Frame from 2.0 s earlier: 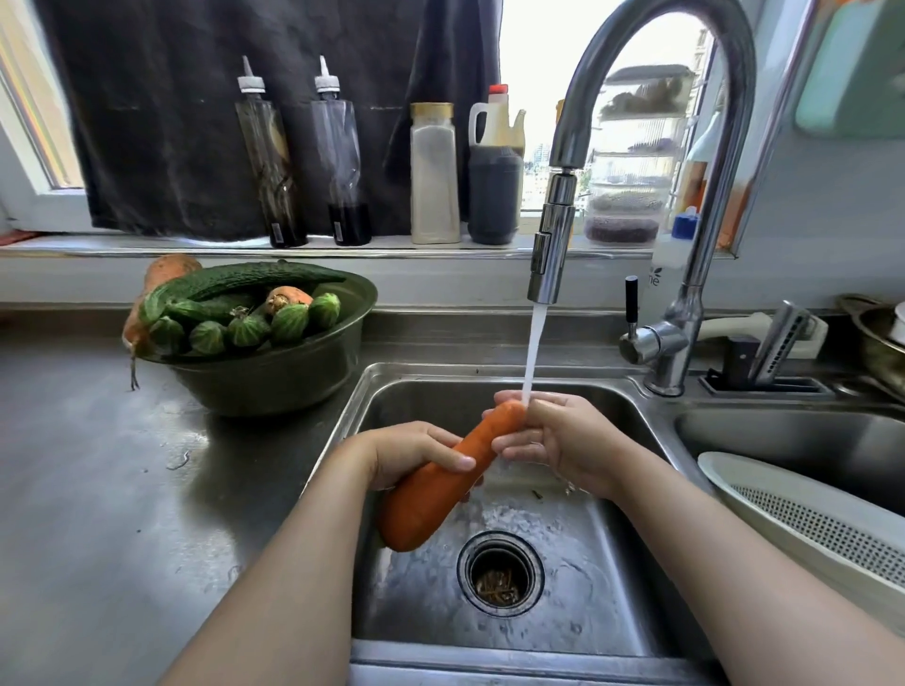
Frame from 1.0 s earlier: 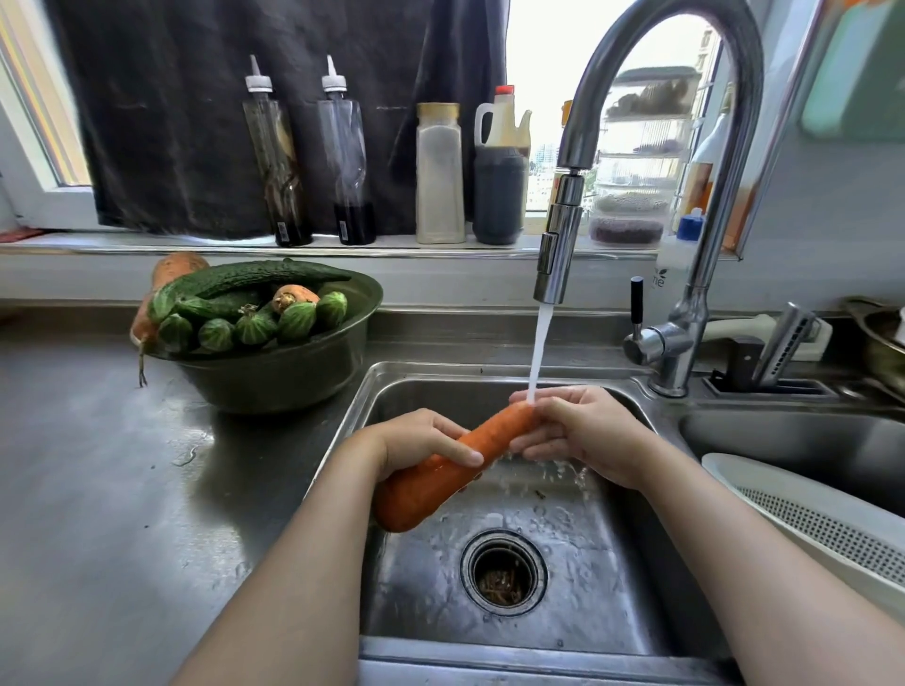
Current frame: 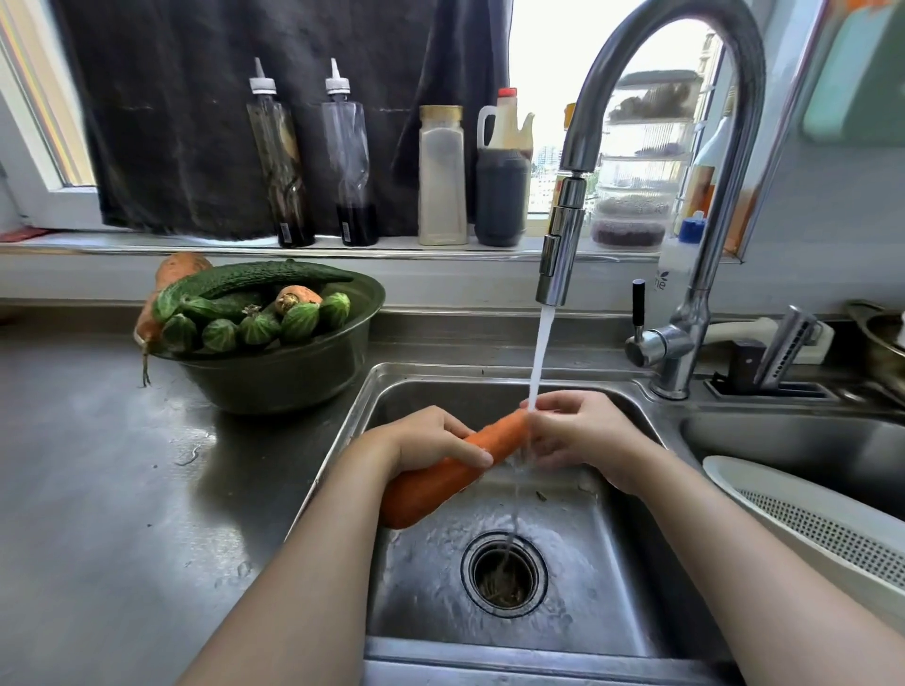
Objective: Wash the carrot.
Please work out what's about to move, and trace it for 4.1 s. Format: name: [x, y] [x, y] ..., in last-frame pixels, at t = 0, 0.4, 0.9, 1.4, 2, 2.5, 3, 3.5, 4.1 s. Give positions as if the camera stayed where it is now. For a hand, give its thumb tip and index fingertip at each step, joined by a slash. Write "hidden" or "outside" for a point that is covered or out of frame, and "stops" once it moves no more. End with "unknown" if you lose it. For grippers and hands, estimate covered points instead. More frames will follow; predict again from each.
thick carrot with green stem: [455, 468] [466, 469] [474, 465] [488, 465] [489, 466] [477, 459] stops
left hand: [497, 464]/[495, 463] [503, 459]/[497, 468] [508, 429]/[508, 453] [520, 400]/[534, 459] [526, 435]/[528, 466] [506, 435]/[501, 457] [507, 445]/[492, 455] stops
right hand: [523, 425]/[518, 413] [511, 442]/[512, 425] [535, 413]/[518, 409] [531, 377]/[510, 409] [517, 388]/[504, 402] [516, 427]/[517, 401] [527, 426]/[523, 408] [522, 436]/[522, 403] [522, 435]/[519, 404]

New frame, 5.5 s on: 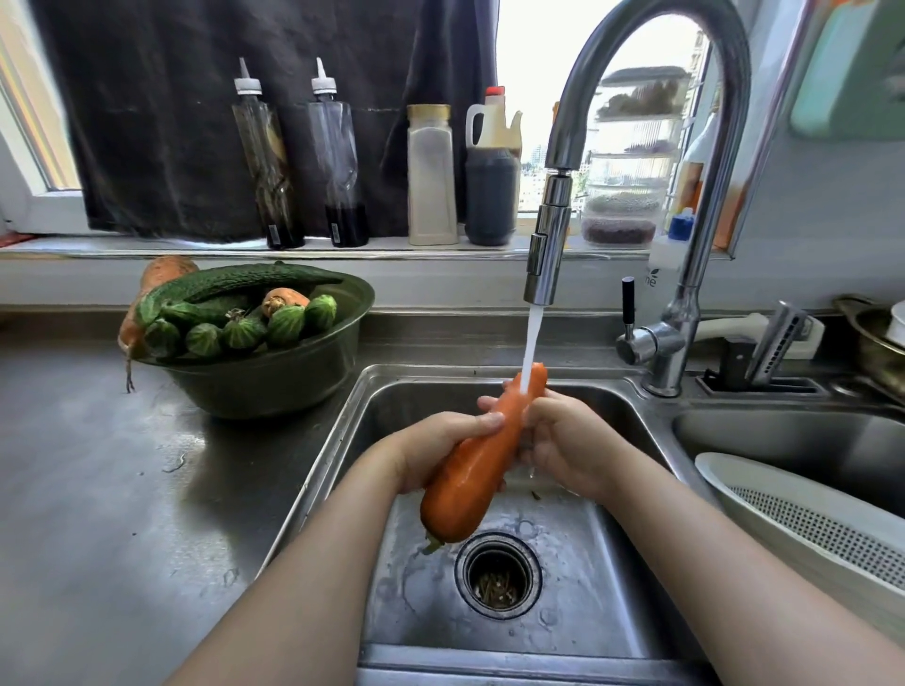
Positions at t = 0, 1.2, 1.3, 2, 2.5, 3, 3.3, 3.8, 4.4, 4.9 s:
thick carrot with green stem: [484, 455] [518, 434] [526, 429] [543, 477] [550, 471] [545, 478] [541, 533] [521, 571] stops
left hand: [505, 419]/[513, 442] [489, 415]/[509, 432] [491, 396]/[518, 421] [507, 384]/[536, 393] [524, 391]/[553, 391] [513, 382]/[510, 392] [499, 464]/[501, 454] [471, 496]/[465, 497] [399, 286]/[426, 298] [187, 274]/[203, 268]
right hand: [515, 422]/[494, 392] [570, 403]/[567, 410] [577, 426]/[575, 431] [529, 400]/[503, 472] [539, 384]/[503, 460] [522, 387]/[490, 443] [493, 446]/[485, 497] [478, 532]/[478, 529] [423, 308]/[417, 330] [277, 256]/[264, 253]

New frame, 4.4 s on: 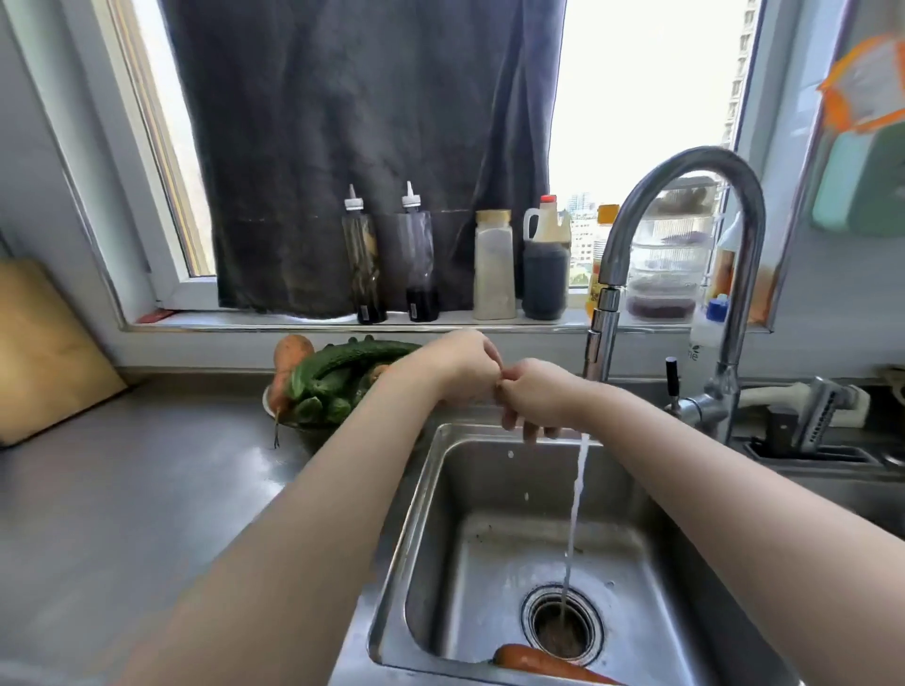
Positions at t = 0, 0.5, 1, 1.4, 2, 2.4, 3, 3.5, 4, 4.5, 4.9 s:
slim pointed carrot: [379, 373] [379, 373] [421, 348] [456, 327] [587, 466] [557, 506] [573, 523] [566, 511] [593, 510] [594, 522] [591, 524]
left hand: [485, 372]/[504, 381] [323, 359]/[329, 352] [352, 363]/[359, 344] [442, 346]/[447, 307] [579, 485]/[582, 471] [568, 456]/[589, 500] [601, 501]/[597, 484] [569, 439]/[570, 432] [556, 435]/[570, 440] [560, 434]/[568, 438] [568, 439]/[576, 448]
right hand: [501, 388]/[497, 406] [390, 347]/[377, 342] [376, 379]/[376, 376] [484, 311]/[480, 307] [609, 456]/[585, 461] [567, 462]/[567, 460] [601, 460]/[583, 461] [575, 456]/[549, 484] [569, 461]/[556, 499] [557, 473]/[551, 502] [574, 470]/[551, 490]

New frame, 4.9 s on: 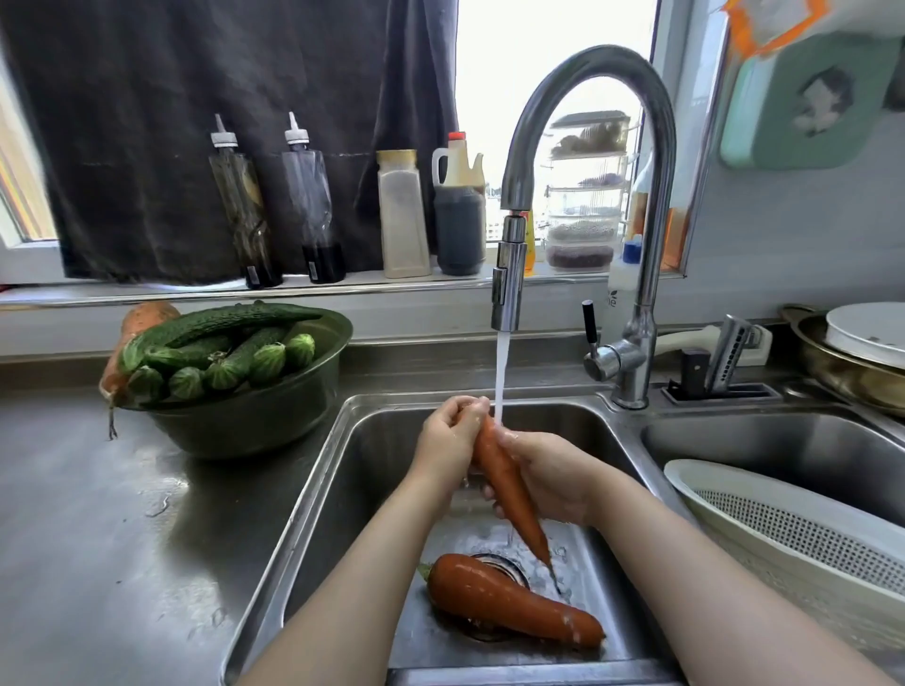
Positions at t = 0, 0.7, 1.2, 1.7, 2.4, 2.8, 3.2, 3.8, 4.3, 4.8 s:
slim pointed carrot: [509, 485] [525, 475] [519, 478] [515, 465] [502, 460] [490, 456] [510, 462] [483, 449] [494, 445] [494, 446]
left hand: [481, 396]/[492, 405] [483, 399]/[492, 401] [490, 398]/[492, 404] [479, 392]/[482, 393] [475, 399]/[475, 383] [470, 391]/[475, 382] [496, 412]/[502, 405] [495, 412]/[504, 436] [488, 409]/[507, 432] [500, 418]/[513, 423]
right hand: [488, 429]/[466, 454] [493, 406]/[473, 450] [488, 425]/[468, 442] [496, 415]/[471, 438] [486, 419]/[464, 449] [485, 432]/[458, 428] [496, 408]/[480, 428] [494, 408]/[487, 415] [497, 406]/[499, 415] [502, 407]/[501, 417]

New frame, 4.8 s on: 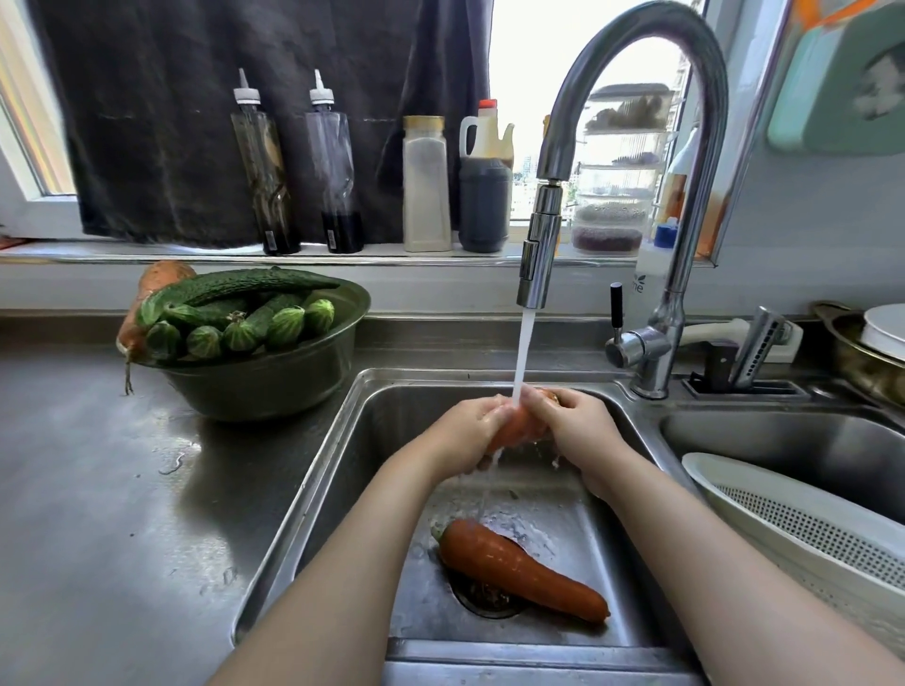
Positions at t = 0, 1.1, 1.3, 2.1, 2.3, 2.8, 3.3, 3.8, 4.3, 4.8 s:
slim pointed carrot: [509, 427] [501, 428] [499, 424] [495, 417] [496, 415] [495, 417] [465, 455] [474, 457] [481, 457] [491, 456]
left hand: [518, 398]/[530, 406] [499, 445]/[506, 409] [498, 438]/[505, 419] [506, 434]/[502, 402] [508, 430]/[503, 396] [515, 427]/[511, 426] [485, 398]/[503, 441] [511, 399]/[521, 434] [538, 428]/[518, 424] [518, 399]/[529, 440]
right hand: [520, 388]/[518, 398] [509, 420]/[512, 397] [509, 431]/[512, 403] [505, 420]/[515, 410] [509, 419]/[514, 406] [512, 404]/[507, 385] [504, 409]/[489, 390] [505, 390]/[488, 395] [512, 396]/[510, 403] [526, 382]/[512, 402]

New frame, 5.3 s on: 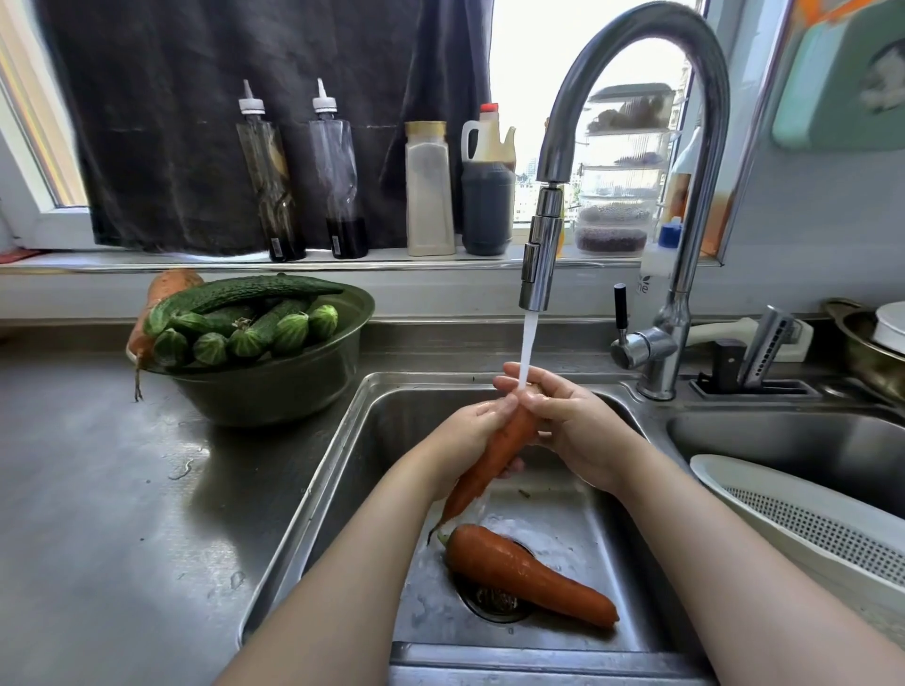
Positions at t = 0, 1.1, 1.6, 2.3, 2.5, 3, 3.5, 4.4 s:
slim pointed carrot: [493, 454] [488, 460] [485, 440] [483, 408] [485, 414] stops
left hand: [517, 390]/[533, 406] [512, 409]/[529, 417] [491, 390]/[499, 401] [484, 430]/[488, 387] [483, 439]/[494, 394] [489, 446]/[497, 400] stops
right hand: [520, 394]/[504, 369] [532, 383]/[508, 385] [513, 397]/[499, 394] [505, 411]/[508, 392] [506, 390]/[509, 397] [512, 396]/[511, 402] [512, 395]/[514, 398] [504, 408]/[510, 396]

